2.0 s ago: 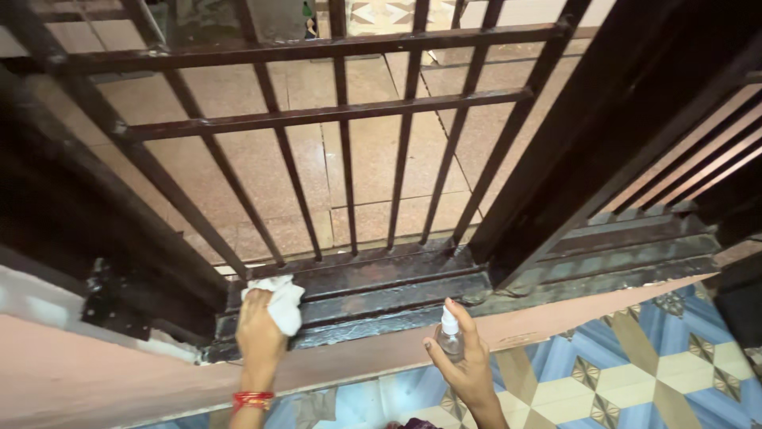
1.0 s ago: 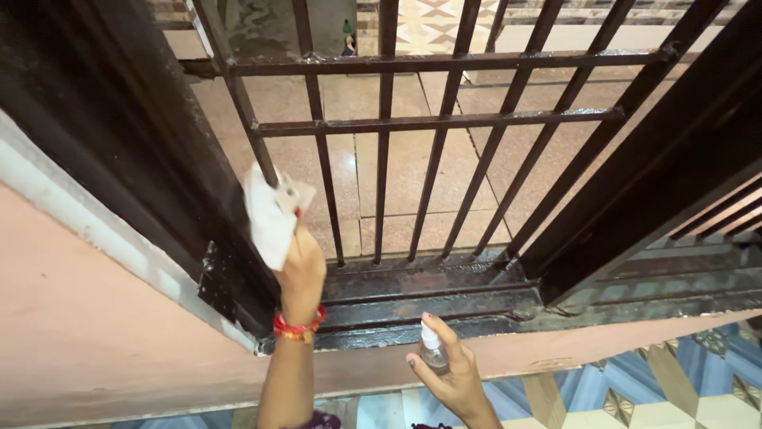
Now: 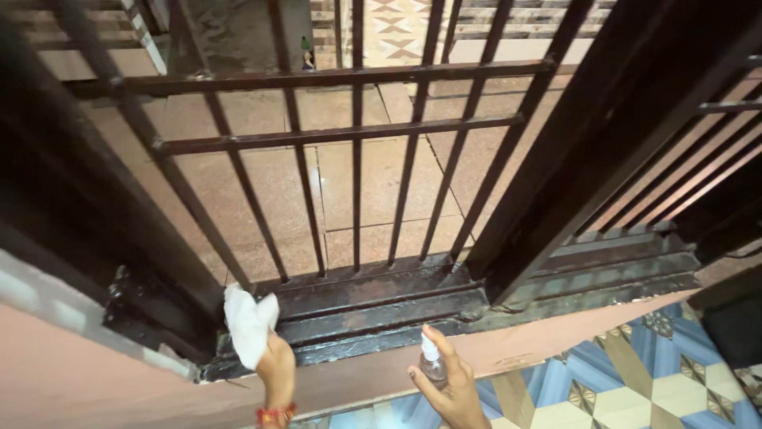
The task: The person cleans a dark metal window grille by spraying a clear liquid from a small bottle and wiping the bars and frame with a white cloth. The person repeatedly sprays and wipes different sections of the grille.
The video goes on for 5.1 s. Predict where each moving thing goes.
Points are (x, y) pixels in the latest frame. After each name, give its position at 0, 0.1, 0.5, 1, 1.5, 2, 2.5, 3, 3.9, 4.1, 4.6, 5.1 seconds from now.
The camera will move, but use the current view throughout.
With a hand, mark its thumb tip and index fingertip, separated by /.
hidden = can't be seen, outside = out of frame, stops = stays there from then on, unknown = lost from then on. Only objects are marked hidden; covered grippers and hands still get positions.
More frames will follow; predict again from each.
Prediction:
white cloth: (250, 322) (300, 324) (515, 163) (479, 249) (447, 279) (221, 116) (509, 95) (384, 130) (346, 120) (443, 117) (566, 129) (553, 112)
small clear spray bottle: (432, 362) (451, 360) (521, 362) (534, 362) (517, 354) (465, 352) (473, 352) (524, 252) (526, 250) (540, 279) (557, 322) (557, 334)
left hand: (273, 317)/(274, 293) (308, 318)/(307, 293) (525, 196)/(536, 154) (477, 270)/(474, 246) (445, 262)/(453, 256) (262, 133)/(219, 89) (518, 112)/(544, 69) (374, 146)/(391, 118) (359, 142)/(363, 101) (448, 136)/(465, 98) (531, 157)/(583, 117) (532, 152)/(539, 116)
right hand: (413, 370)/(429, 328) (430, 365)/(449, 326) (496, 364)/(522, 324) (509, 367)/(535, 325) (491, 357)/(519, 318) (443, 359)/(463, 318) (450, 354)/(476, 317) (486, 250)/(540, 210) (492, 241)/(550, 185) (507, 275)/(569, 227) (527, 316)/(596, 277) (529, 328)/(593, 291)

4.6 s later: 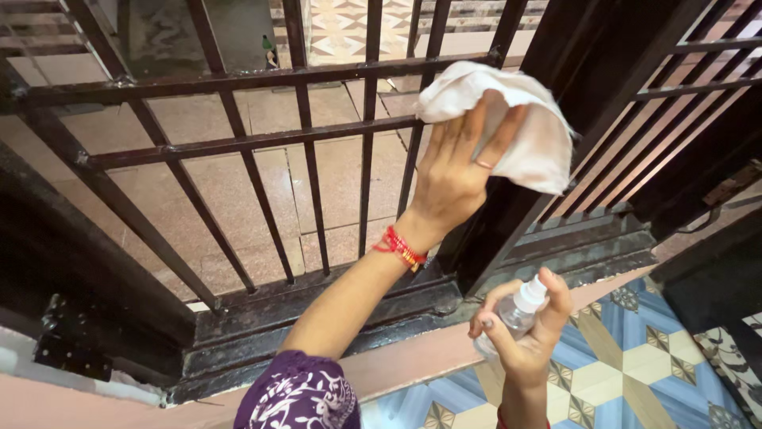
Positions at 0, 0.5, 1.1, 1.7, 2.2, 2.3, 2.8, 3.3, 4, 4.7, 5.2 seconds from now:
white cloth: (502, 122) (492, 103) (434, 263) outside (38, 164) (77, 198) (198, 314) (9, 199) (205, 320) (94, 281) (208, 366)
small clear spray bottle: (511, 319) (514, 329) (488, 340) (412, 346) (392, 357) (388, 357) (372, 360) (281, 374) (325, 393) (348, 380) (352, 375)
left hand: (474, 152)/(516, 108) (477, 146)/(480, 109) (422, 279)/(423, 270) (70, 170)/(19, 123) (100, 185)/(74, 153) (122, 212)/(99, 186) (210, 332)/(212, 311) outside (196, 329)/(179, 294) (92, 331)/(52, 284) (206, 391)/(184, 364)
right hand: (483, 316)/(544, 271) (487, 326)/(545, 283) (463, 337)/(504, 290) (388, 349)/(413, 292) (370, 364)/(391, 307) (367, 364)/(387, 309) (349, 370)/(364, 316) (264, 394)/(252, 352) (308, 420)/(304, 368) (330, 402)/(328, 348) (334, 398)/(334, 345)

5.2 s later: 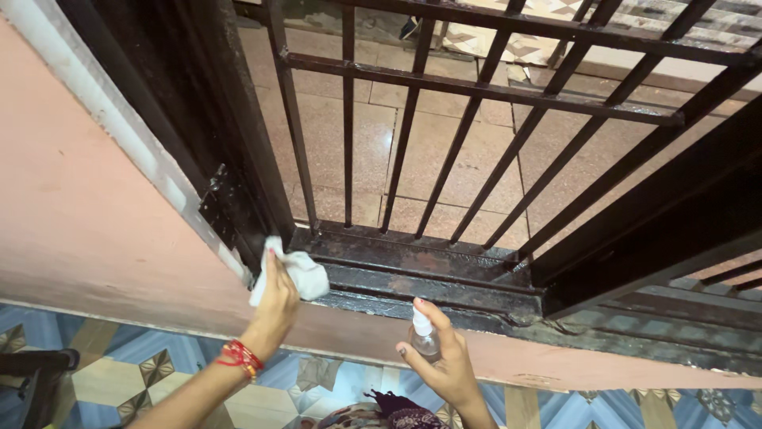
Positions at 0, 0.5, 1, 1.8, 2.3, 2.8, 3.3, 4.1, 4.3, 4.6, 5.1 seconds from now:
white cloth: (295, 274) (364, 277) (520, 315) (304, 283) (356, 265) (456, 258) (449, 276) (450, 302) (453, 280) (453, 285) (420, 289)
small clear spray bottle: (424, 336) (462, 341) (572, 380) (478, 324) (435, 314) (466, 318) (503, 319) (519, 329) (484, 314) (433, 317) (384, 294)
left hand: (287, 294)/(278, 264) (363, 295)/(350, 274) (550, 358)/(543, 320) (282, 301)/(297, 267) (351, 282)/(357, 259) (454, 274)/(465, 245) (431, 288)/(458, 266) (444, 294)/(432, 268) (453, 313)/(459, 286) (450, 343)/(451, 303) (410, 318)/(420, 294)
right hand: (400, 349)/(417, 302) (437, 345)/(462, 302) (546, 371)/(589, 339) (454, 328)/(480, 287) (412, 316)/(437, 275) (443, 317)/(477, 284) (478, 320)/(512, 287) (498, 332)/(535, 292) (478, 319)/(509, 275) (442, 324)/(446, 283) (432, 303)/(426, 283)

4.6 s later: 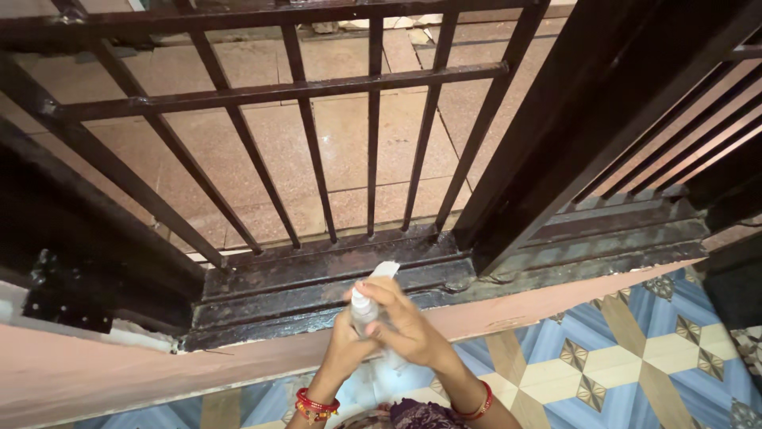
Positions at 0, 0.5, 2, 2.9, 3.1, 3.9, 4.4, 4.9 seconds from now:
white cloth: (383, 276) (357, 288) (363, 264) (399, 257) (410, 264) (364, 303) (399, 180) (370, 126)
small clear spray bottle: (366, 318) (309, 310) (271, 300) (293, 298) (319, 299) (338, 272) (280, 268) (303, 277)
left hand: (393, 335)/(387, 294) (340, 327)/(346, 299) (290, 303)/(257, 262) (306, 296)/(279, 245) (326, 301)/(309, 244) (357, 273)/(315, 235) (300, 264)/(266, 244) (324, 273)/(297, 258)
right hand: (371, 325)/(362, 284) (370, 299)/(362, 279) (343, 275)/(357, 251) (391, 265)/(382, 239) (409, 267)/(401, 250) (355, 307)/(363, 275) (392, 190)/(399, 167) (386, 120)/(378, 112)

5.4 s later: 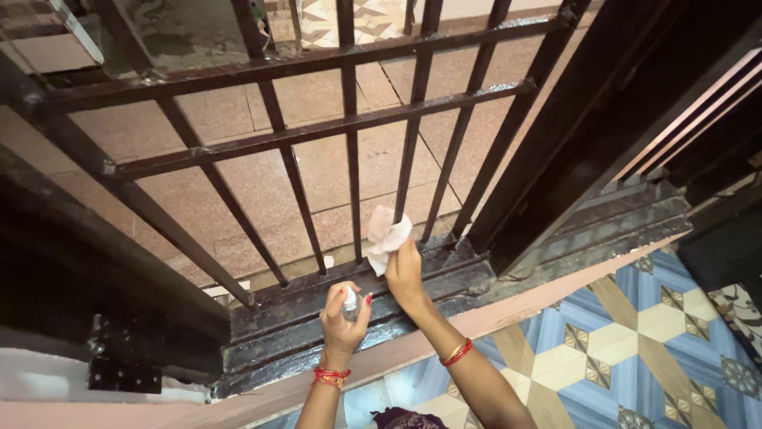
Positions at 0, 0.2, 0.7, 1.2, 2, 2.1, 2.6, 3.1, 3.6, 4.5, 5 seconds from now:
white cloth: (386, 237) (406, 246) (516, 204) (495, 185) (606, 62) (599, 61) (475, 239) (415, 279) (274, 319) (350, 305) (281, 317)
small clear spray bottle: (350, 304) (349, 300) (367, 298) (439, 326) (418, 365) (412, 366) (373, 376) (338, 387) (315, 421) (356, 371) (335, 380)
left hand: (368, 297)/(343, 288) (368, 295)/(343, 287) (385, 294)/(362, 279) (457, 324)/(438, 311) (439, 364)/(415, 349) (436, 365)/(408, 351) (398, 375)/(366, 360) (365, 385)/(328, 371) (344, 412)/(301, 408) (376, 363)/(343, 344) (355, 368)/(311, 351)
right hand: (393, 246)/(393, 229) (409, 271)/(397, 251) (542, 213)/(545, 191) (510, 211)/(503, 176) (611, 96)/(613, 70) (615, 91)/(619, 59) (483, 262)/(483, 247) (407, 292)/(410, 282) (259, 375)/(248, 331) (350, 334)/(331, 316) (287, 355)/(255, 352)

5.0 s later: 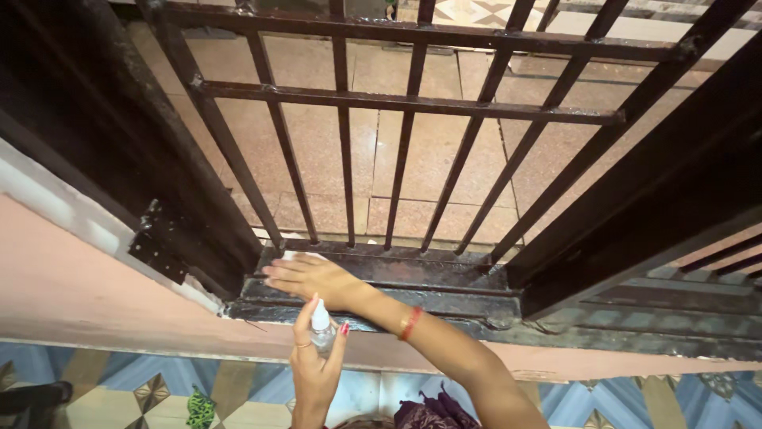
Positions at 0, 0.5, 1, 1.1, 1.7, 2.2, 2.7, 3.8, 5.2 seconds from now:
white cloth: (300, 261) (460, 281) (308, 52) (250, 1) (466, 75) (638, 110) (306, 95) (712, 90) (424, 277)
small clear spray bottle: (323, 332) (305, 332) (301, 320) (299, 320) (296, 311) (319, 306) (309, 316) (361, 325) (390, 361)
left hand: (344, 330)/(312, 298) (330, 332)/(300, 297) (325, 324)/(297, 287) (324, 322)/(296, 286) (322, 316)/(297, 277) (341, 316)/(320, 277) (333, 322)/(308, 285) (384, 333)/(358, 298) (413, 363)/(384, 332)
right hand: (294, 296)/(268, 280) (452, 301)/(447, 276) (313, 119)/(262, 104) (276, 82)/(220, 37) (470, 94)/(444, 75) (615, 137)/(611, 102) (280, 129)/(268, 108) (654, 141)/(698, 85) (421, 303)/(418, 271)

